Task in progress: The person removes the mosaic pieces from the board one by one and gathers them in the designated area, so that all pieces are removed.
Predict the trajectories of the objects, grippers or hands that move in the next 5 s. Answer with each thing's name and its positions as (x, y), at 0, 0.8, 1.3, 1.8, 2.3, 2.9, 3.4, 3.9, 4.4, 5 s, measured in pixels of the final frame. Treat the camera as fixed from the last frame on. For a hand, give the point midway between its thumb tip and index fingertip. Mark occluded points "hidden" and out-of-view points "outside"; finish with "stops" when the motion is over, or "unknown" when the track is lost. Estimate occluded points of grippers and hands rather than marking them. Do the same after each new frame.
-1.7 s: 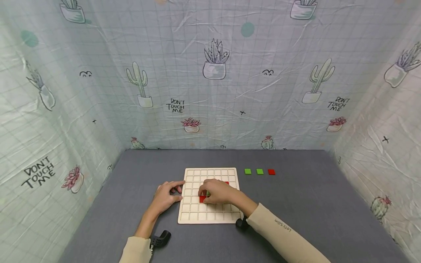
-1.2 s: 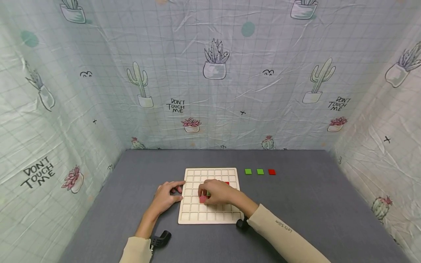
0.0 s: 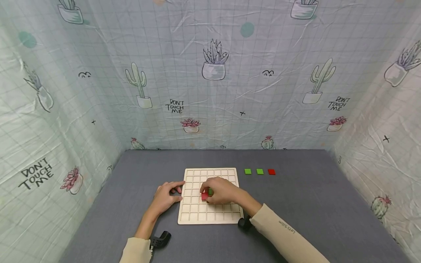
red square mosaic tile: (205, 197) (218, 191) (227, 187) (234, 187) (239, 187) (244, 184) (258, 176) (275, 170) (283, 172) (283, 171)
right hand: (202, 197) (215, 192) (226, 188) (233, 188) (237, 187) (243, 184) (257, 177) (274, 171) (282, 172) (281, 173)

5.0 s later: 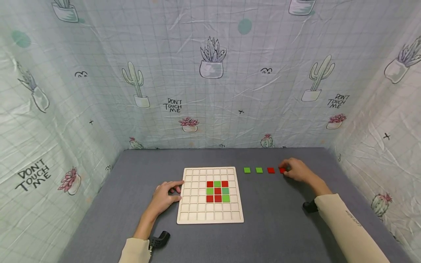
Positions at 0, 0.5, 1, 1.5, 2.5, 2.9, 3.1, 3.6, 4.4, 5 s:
red square mosaic tile: (210, 184) (210, 184) (210, 184) (210, 184) (210, 184) (209, 184) (209, 184) (209, 184) (215, 180) (234, 176)
right hand: (281, 171) (270, 170) (241, 174) (218, 178) (207, 185) (207, 185) (207, 184) (208, 183) (212, 178) (233, 174)

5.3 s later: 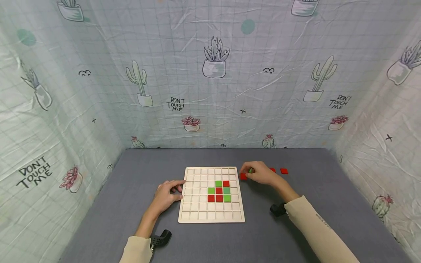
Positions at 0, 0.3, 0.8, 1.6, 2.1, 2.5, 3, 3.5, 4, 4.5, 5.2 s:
red square mosaic tile: (243, 177) (250, 178) (252, 180) (252, 179) (252, 180) (252, 180) hidden hidden hidden hidden hidden
right hand: (242, 174) (249, 176) (251, 178) (250, 179) (250, 180) (250, 181) (244, 178) (227, 180) (220, 185) stops

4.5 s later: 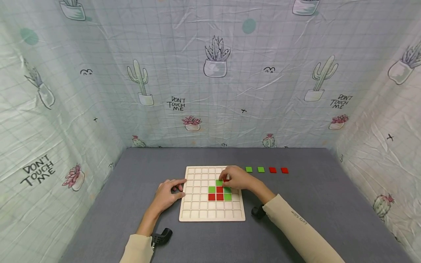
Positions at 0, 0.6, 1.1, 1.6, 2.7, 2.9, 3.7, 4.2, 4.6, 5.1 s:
green square mosaic tile: (220, 183) (219, 183) (219, 183) hidden (220, 182) (221, 181) (250, 175) (263, 175) stops

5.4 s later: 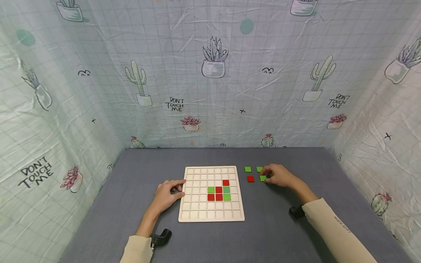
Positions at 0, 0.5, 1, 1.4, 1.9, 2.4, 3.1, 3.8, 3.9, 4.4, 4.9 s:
right hand: (261, 179) (261, 179) (253, 176) (239, 177) (227, 182) (227, 183) (227, 183) (226, 182) (226, 182) (226, 183) (231, 179)

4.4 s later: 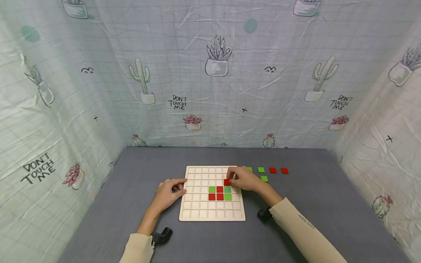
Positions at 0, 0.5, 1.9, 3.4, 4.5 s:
red square mosaic tile: (227, 183) (233, 179) (257, 176) (277, 176) (276, 176)
right hand: (227, 182) (233, 178) (257, 175) (278, 174) (275, 176)

